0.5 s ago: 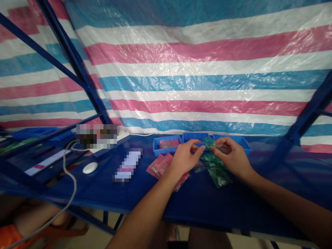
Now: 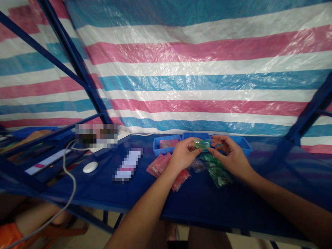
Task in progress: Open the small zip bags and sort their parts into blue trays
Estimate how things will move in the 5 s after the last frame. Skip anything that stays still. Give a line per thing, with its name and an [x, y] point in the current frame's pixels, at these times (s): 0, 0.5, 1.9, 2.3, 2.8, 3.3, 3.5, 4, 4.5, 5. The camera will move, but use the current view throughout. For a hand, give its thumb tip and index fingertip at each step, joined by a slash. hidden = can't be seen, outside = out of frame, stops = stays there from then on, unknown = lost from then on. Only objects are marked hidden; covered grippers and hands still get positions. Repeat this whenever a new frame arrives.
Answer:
small green zip bag: [202, 145] [210, 144] [206, 145] [207, 145] [204, 144] [227, 129] [224, 143] [227, 142] [227, 142] hidden
small green zip bag: hidden hidden hidden hidden hidden [211, 158] [211, 158] [209, 159] [207, 153] [206, 146]
left hand: [205, 151]/[204, 143] [205, 145]/[207, 140] [206, 147]/[205, 141] [211, 152]/[209, 142] [203, 148]/[206, 143] [204, 158]/[203, 151] [206, 165]/[203, 153] [203, 162]/[206, 160] [207, 160]/[207, 149] [207, 150]/[205, 140]
right hand: [210, 151]/[211, 141] [211, 149]/[213, 145] [210, 150]/[211, 142] [212, 147]/[212, 145] [212, 146]/[212, 142] [231, 134]/[227, 128] [226, 139]/[225, 139] [208, 162]/[203, 158] [210, 152]/[208, 150] [211, 150]/[211, 146]

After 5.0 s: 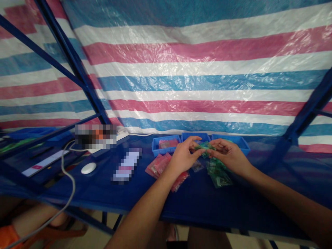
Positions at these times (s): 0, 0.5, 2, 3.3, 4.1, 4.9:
left hand: [205, 151]/[203, 141] [206, 147]/[206, 145] [211, 156]/[210, 145] [203, 149]/[202, 138] [203, 148]/[203, 141] [212, 155]/[211, 146]
right hand: [209, 151]/[209, 147] [214, 149]/[207, 149] [210, 149]/[208, 146] [210, 148]/[210, 141] [211, 148]/[211, 140] [212, 146]/[207, 146]

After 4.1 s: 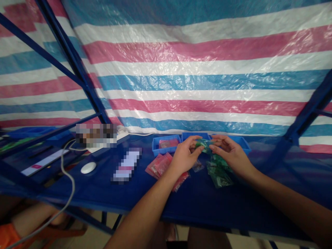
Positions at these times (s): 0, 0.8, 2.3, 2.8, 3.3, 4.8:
left hand: [204, 148]/[204, 140] [213, 155]/[212, 145] [208, 152]/[206, 141] [209, 152]/[206, 137] [207, 148]/[208, 144] [205, 149]/[208, 149]
right hand: [212, 148]/[212, 140] [213, 146]/[208, 146] [210, 149]/[214, 146] [212, 149]/[214, 147] [216, 149]/[212, 147] [211, 149]/[210, 144]

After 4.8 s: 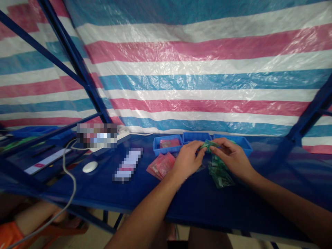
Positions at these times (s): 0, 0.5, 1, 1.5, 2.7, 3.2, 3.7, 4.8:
small green zip bag: [207, 146] [208, 145] [214, 142] [240, 126] [232, 142] hidden hidden hidden
small clear zip bag: hidden hidden hidden [196, 161] [210, 148] [209, 146] [208, 148] [212, 149]
left hand: [206, 149]/[209, 149] [208, 150]/[209, 141] [206, 149]/[206, 142] [202, 167]/[201, 157] [210, 152]/[210, 143] [210, 153]/[208, 143] [209, 154]/[210, 145] [213, 150]/[214, 151]
right hand: [213, 149]/[211, 144] [212, 151]/[211, 147] [218, 144]/[220, 141] [241, 130]/[235, 126] [212, 151]/[212, 148] [212, 151]/[212, 147] [210, 153]/[211, 148] [215, 155]/[214, 157]

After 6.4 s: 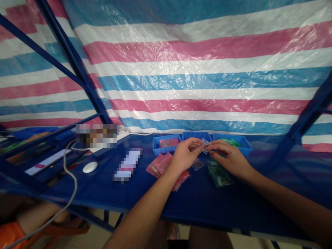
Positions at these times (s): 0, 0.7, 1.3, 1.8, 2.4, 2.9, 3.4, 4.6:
small clear zip bag: [205, 146] [230, 130] [196, 141] hidden hidden hidden hidden hidden
small clear zip bag: [197, 165] [200, 163] [200, 159] [203, 153] [206, 146] [205, 148] [206, 145] [207, 146]
left hand: [205, 148]/[204, 145] [208, 170]/[208, 152] [201, 156]/[208, 155] [209, 149]/[212, 145] [208, 152]/[207, 144] [206, 156]/[204, 145] [207, 153]/[206, 145] [207, 145]/[210, 147]
right hand: [211, 152]/[206, 151] [225, 138]/[226, 125] [211, 152]/[205, 143] [206, 158]/[204, 148] [212, 149]/[210, 144] [209, 154]/[207, 142] [210, 150]/[210, 144] [211, 151]/[209, 150]

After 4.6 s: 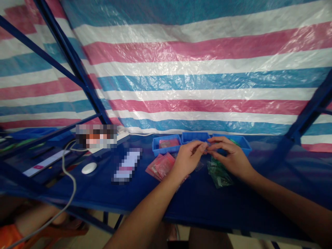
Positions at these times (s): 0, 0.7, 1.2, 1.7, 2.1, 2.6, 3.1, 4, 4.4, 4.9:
small clear zip bag: [207, 146] [207, 148] [207, 144] [205, 142] [207, 146] [207, 144] [210, 134] hidden hidden hidden
small clear zip bag: hidden hidden [199, 166] [199, 166] [199, 166] [199, 166] [203, 165] [201, 147] [207, 148] [207, 150]
left hand: [206, 146]/[210, 147] [206, 152]/[206, 143] [204, 145]/[207, 139] [204, 149]/[207, 147] [206, 151]/[208, 149] [202, 149]/[203, 139] [208, 172]/[210, 158] [201, 150]/[207, 145] [209, 151]/[207, 143] [208, 158]/[210, 145]
right hand: [211, 151]/[209, 151] [209, 153]/[210, 147] [214, 149]/[210, 148] [214, 149]/[208, 148] [215, 148]/[210, 140] [214, 146]/[212, 144] [218, 137]/[210, 131] [209, 145]/[204, 139] [209, 151]/[208, 149] [208, 155]/[208, 150]

